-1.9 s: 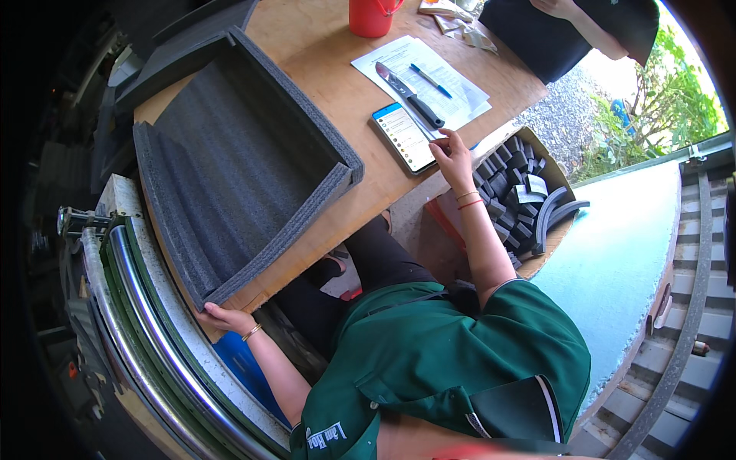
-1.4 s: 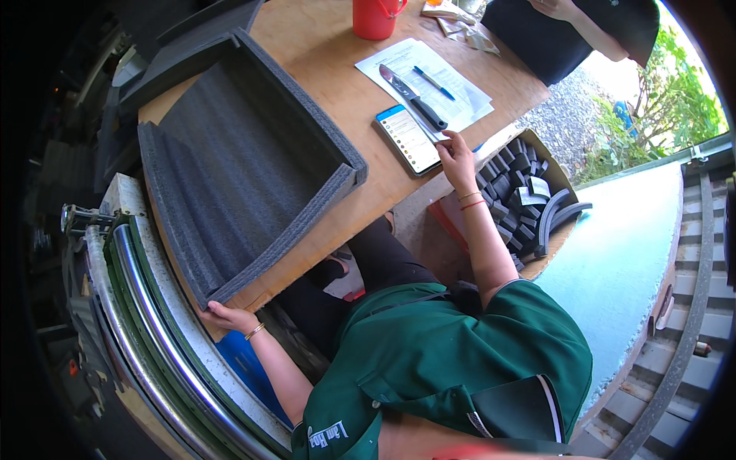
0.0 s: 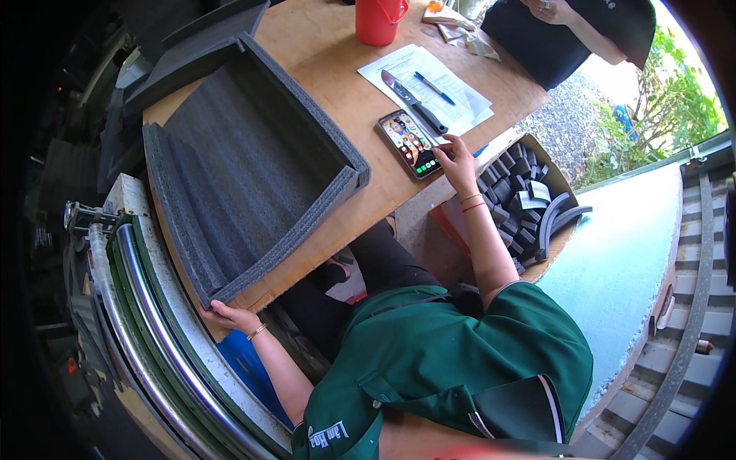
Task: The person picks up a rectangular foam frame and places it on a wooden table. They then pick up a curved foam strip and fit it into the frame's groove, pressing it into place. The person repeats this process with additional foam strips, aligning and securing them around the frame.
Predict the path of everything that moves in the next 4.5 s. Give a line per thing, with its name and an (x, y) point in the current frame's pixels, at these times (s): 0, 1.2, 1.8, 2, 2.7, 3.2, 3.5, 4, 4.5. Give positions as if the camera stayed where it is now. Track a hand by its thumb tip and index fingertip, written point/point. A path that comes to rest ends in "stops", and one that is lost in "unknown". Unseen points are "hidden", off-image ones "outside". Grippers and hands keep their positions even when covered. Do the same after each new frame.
dark gray foam tray frame: (244, 171) (234, 160) (239, 157) (237, 158) (237, 160) (238, 161) (240, 161) (234, 156) (236, 163)
dark gray foam strip: (290, 239) (280, 231) (275, 223) (274, 224) (278, 226) (278, 227) (277, 227) (285, 216) (292, 227)
left hand: (210, 303)/(201, 298) (240, 278)/(214, 274) (237, 272)/(213, 272) (237, 275)/(212, 272) (236, 276)/(211, 271) (234, 277)/(210, 273) (235, 278)/(210, 272) (234, 284)/(204, 270) (229, 287)/(194, 278)
right hand: (435, 150)/(443, 136) (341, 191)/(330, 175) (341, 194)/(336, 174) (343, 189)/(327, 169) (345, 187)/(326, 172) (345, 186)/(329, 171) (346, 186)/(331, 171) (271, 264)/(243, 244) (245, 273)/(239, 263)

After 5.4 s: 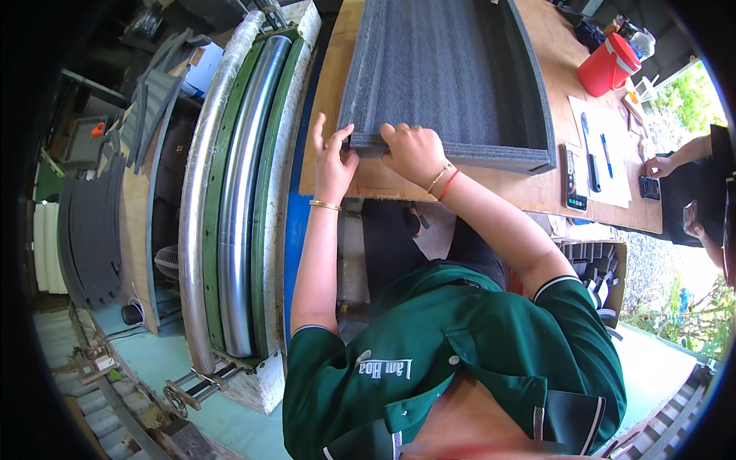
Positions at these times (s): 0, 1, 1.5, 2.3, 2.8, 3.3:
dark gray foam tray frame: (440, 69) (442, 67) (458, 73) (463, 71) (458, 68) (477, 70)
left hand: (348, 149)/(348, 124) (351, 149)/(346, 125) (348, 131)/(337, 124) (341, 131)/(340, 115) (375, 158)/(345, 125) (388, 191)/(363, 162)
right hand: (387, 153)/(395, 141) (367, 149)/(380, 140) (399, 146)/(399, 138) (505, 165)/(512, 146) (507, 166)/(514, 150) (523, 184)/(541, 168)

